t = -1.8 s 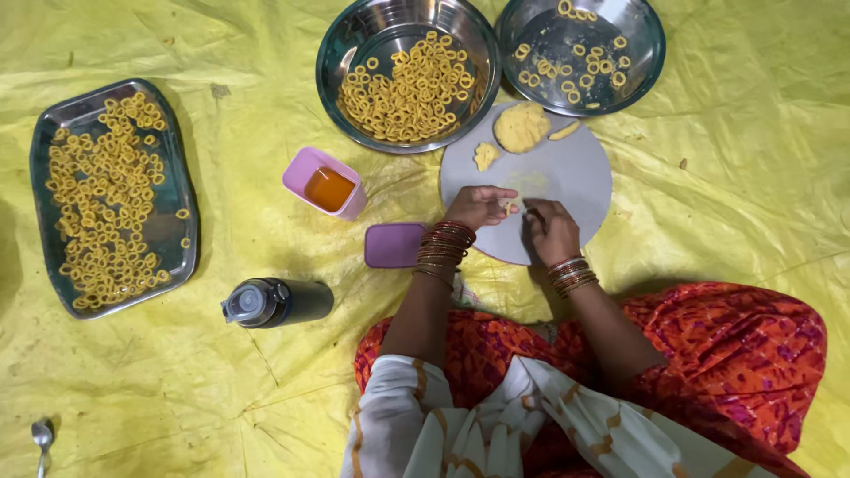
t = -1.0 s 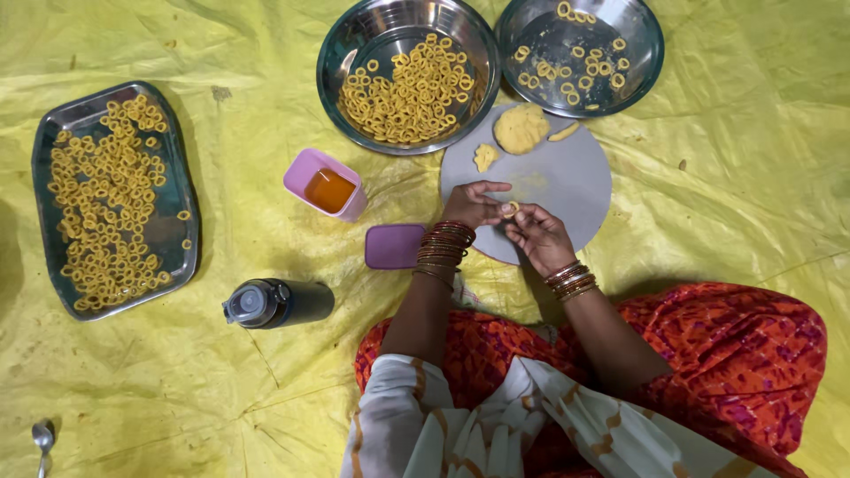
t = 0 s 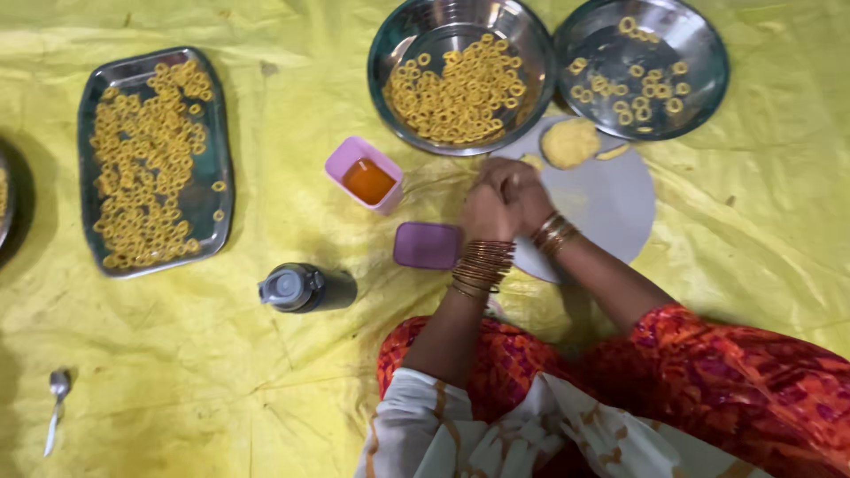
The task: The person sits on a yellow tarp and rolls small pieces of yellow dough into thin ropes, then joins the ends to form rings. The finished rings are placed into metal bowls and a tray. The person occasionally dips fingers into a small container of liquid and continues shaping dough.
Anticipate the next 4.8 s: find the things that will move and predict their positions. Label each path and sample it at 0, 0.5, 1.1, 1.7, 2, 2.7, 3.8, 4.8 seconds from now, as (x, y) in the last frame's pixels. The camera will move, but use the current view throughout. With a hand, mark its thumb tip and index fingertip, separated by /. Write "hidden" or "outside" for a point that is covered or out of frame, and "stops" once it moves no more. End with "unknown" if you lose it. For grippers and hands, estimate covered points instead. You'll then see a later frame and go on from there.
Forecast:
large yellow dough ball: (570, 142) (570, 142) (570, 142) (570, 142) (564, 148) (560, 149) (566, 174) (568, 221)
short yellow dough rope: (612, 153) (612, 153) (612, 153) (612, 153) (612, 153) (612, 153) (612, 153) (616, 185)
left hand: (512, 182)/(515, 170) (423, 166)/(410, 145) (334, 179)/(302, 182) (334, 176)/(311, 170) (441, 164)/(425, 151) (509, 238)/(513, 218) (511, 272)/(521, 214) (506, 250)/(518, 217)
right hand: (500, 182)/(491, 172) (407, 171)/(396, 181) (375, 139)/(374, 167) (493, 143)/(504, 147) (558, 153)/(568, 134) (540, 130)/(550, 130) (554, 159)/(561, 160) (612, 202)/(623, 197)

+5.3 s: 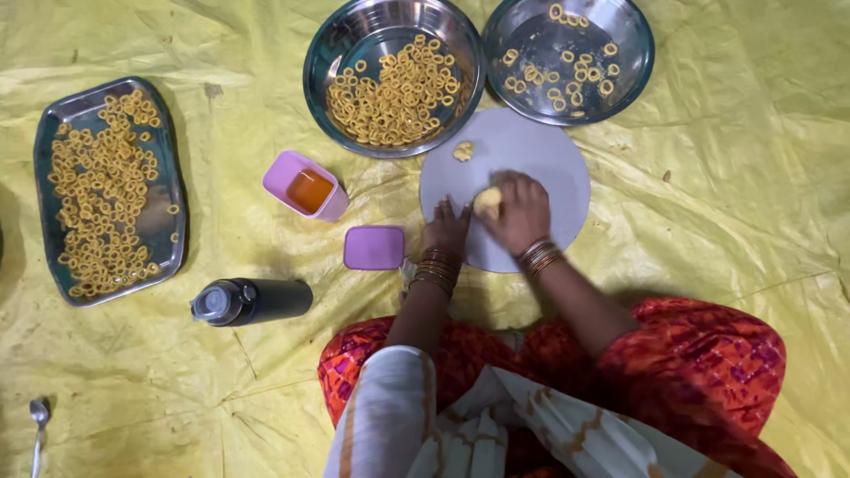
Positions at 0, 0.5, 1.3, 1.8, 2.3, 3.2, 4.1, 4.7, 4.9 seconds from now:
large yellow dough ball: (497, 202) (494, 185) (504, 207) (497, 181) (505, 209) (503, 192) (501, 196) (502, 159) (504, 185)
left hand: (460, 240)/(467, 199) (458, 266)/(465, 205) (465, 270)/(451, 190) (457, 257)/(456, 190) (464, 261)/(457, 184) (455, 233)/(463, 188) (455, 230)/(453, 201) (456, 221)/(453, 201) (456, 221)/(454, 204)
right hand: (484, 213)/(497, 181) (483, 164)/(495, 169) (483, 225)/(476, 189) (478, 182)/(487, 161) (503, 243)/(501, 214) (486, 175)/(499, 170) (479, 195)/(495, 167) (494, 125)/(508, 138) (474, 167)/(487, 162)

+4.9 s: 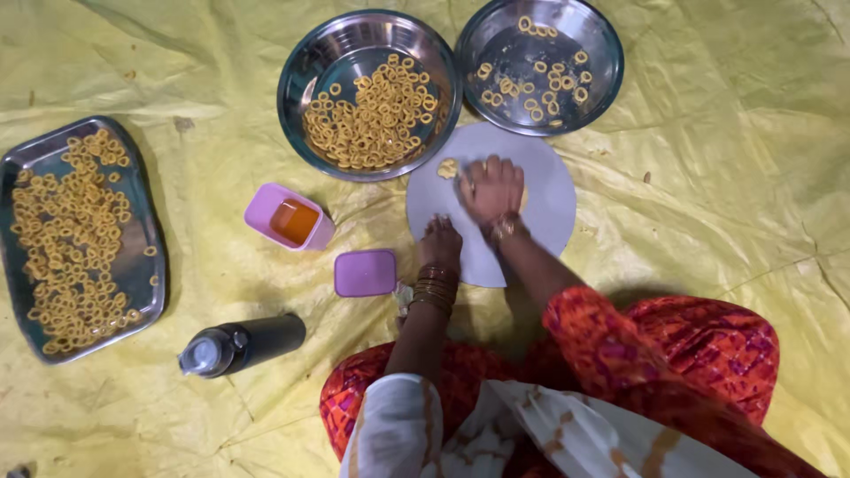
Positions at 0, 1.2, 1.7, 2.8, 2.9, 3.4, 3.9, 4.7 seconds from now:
large yellow dough ball: (494, 193) (474, 189) (488, 243) (501, 186) (502, 188) (494, 171) stops
right hand: (465, 177)/(477, 171) (477, 200)/(484, 177) (500, 256)/(508, 230) (504, 218)/(508, 199) (493, 218)/(508, 198) (463, 152)/(471, 155) (436, 183)/(440, 153) (449, 184)/(447, 165)

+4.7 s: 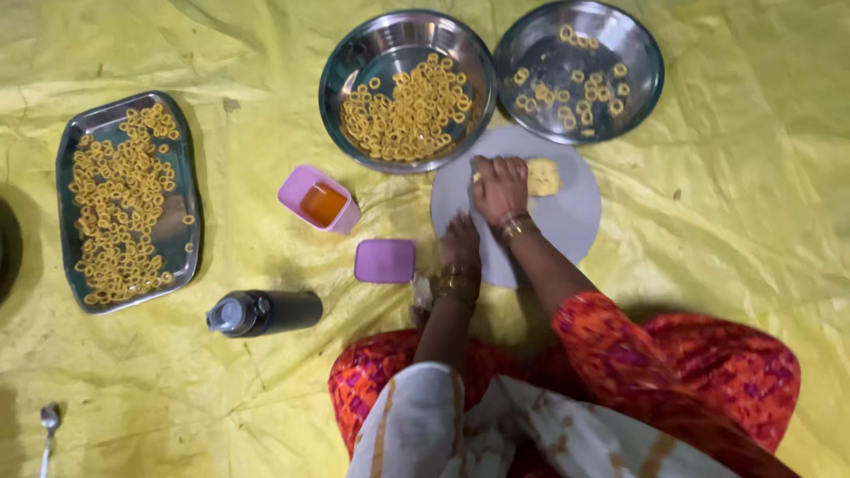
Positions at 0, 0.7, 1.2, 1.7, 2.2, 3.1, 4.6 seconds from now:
large yellow dough ball: (526, 177) (520, 219) (514, 193) (530, 211) (523, 205) (524, 216) (518, 218)
left hand: (467, 236)/(465, 214) (516, 210)/(512, 211) (513, 183)/(502, 197) (528, 228)/(523, 186) (517, 207)/(515, 191) (521, 232)/(516, 204) (527, 219)/(505, 219)
right hand: (479, 186)/(479, 167) (518, 204)/(522, 204) (521, 187)/(520, 197) (543, 227)/(546, 189) (527, 206)/(532, 194) (534, 225)/(540, 196) (527, 218)/(530, 209)

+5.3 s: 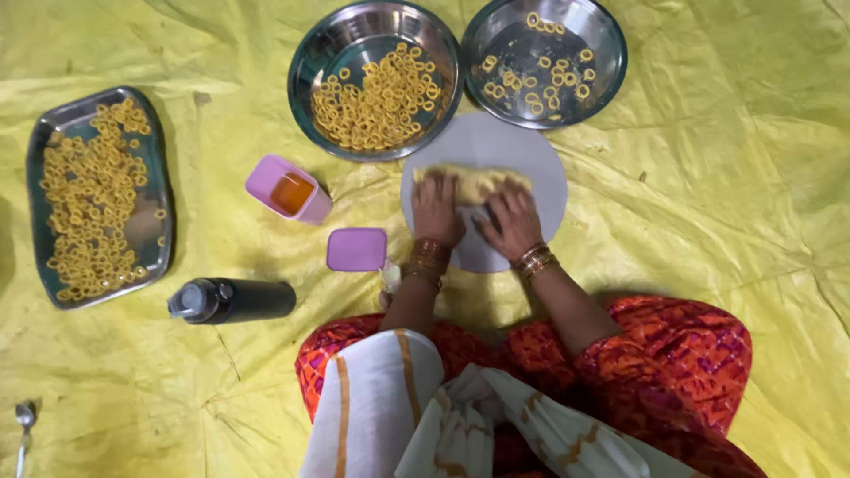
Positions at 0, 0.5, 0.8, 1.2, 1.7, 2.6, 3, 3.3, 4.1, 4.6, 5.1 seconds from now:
large yellow dough ball: (471, 185) (471, 190) (469, 181) (469, 170) (469, 174) (478, 214) (474, 199) (473, 188) (470, 186) (463, 186) (453, 153)
left hand: (455, 213)/(454, 180) (474, 207)/(453, 163) (466, 197)/(460, 165) (464, 180)/(457, 162) (466, 184)/(454, 164) (473, 233)/(472, 202) (471, 205)/(464, 189) (472, 194)/(458, 190) (466, 194)/(469, 185) (443, 225)/(426, 194) (429, 221)/(423, 199)
right hand: (483, 217)/(484, 189) (470, 210)/(487, 169) (484, 200)/(475, 173) (479, 164)/(482, 157) (477, 170)/(486, 159) (490, 229)/(487, 197) (488, 204)/(486, 189) (482, 190)/(490, 187) (487, 219)/(476, 191) (451, 214)/(456, 178) (441, 136)/(458, 142)

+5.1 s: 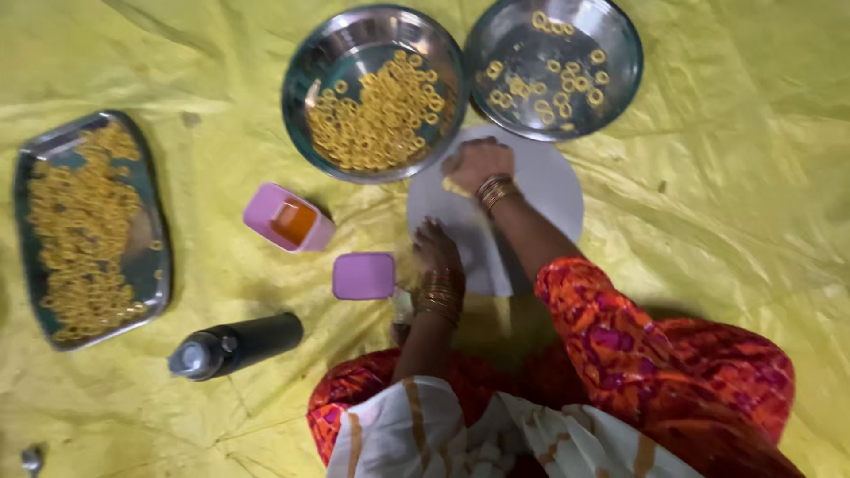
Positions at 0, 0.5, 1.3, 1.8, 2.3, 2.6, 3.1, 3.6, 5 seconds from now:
large yellow dough ball: (464, 173) (474, 194) (483, 224) (507, 181) (496, 206) (479, 194) (478, 177) (480, 237) (476, 234)
left hand: (440, 240)/(433, 217) (438, 241)/(435, 217) (453, 278)/(437, 220) (440, 245)/(434, 217) (443, 238)/(439, 216) (444, 233)/(436, 218) (447, 275)/(430, 221) (443, 243)/(437, 217) (439, 245)/(431, 219)
right hand: (450, 156)/(468, 160) (482, 197)/(484, 176) (454, 224)/(471, 215) (516, 140)/(506, 157) (487, 228)/(492, 206) (468, 186)/(483, 174) (497, 145)/(500, 153) (482, 245)/(492, 221) (476, 223)/(484, 207)

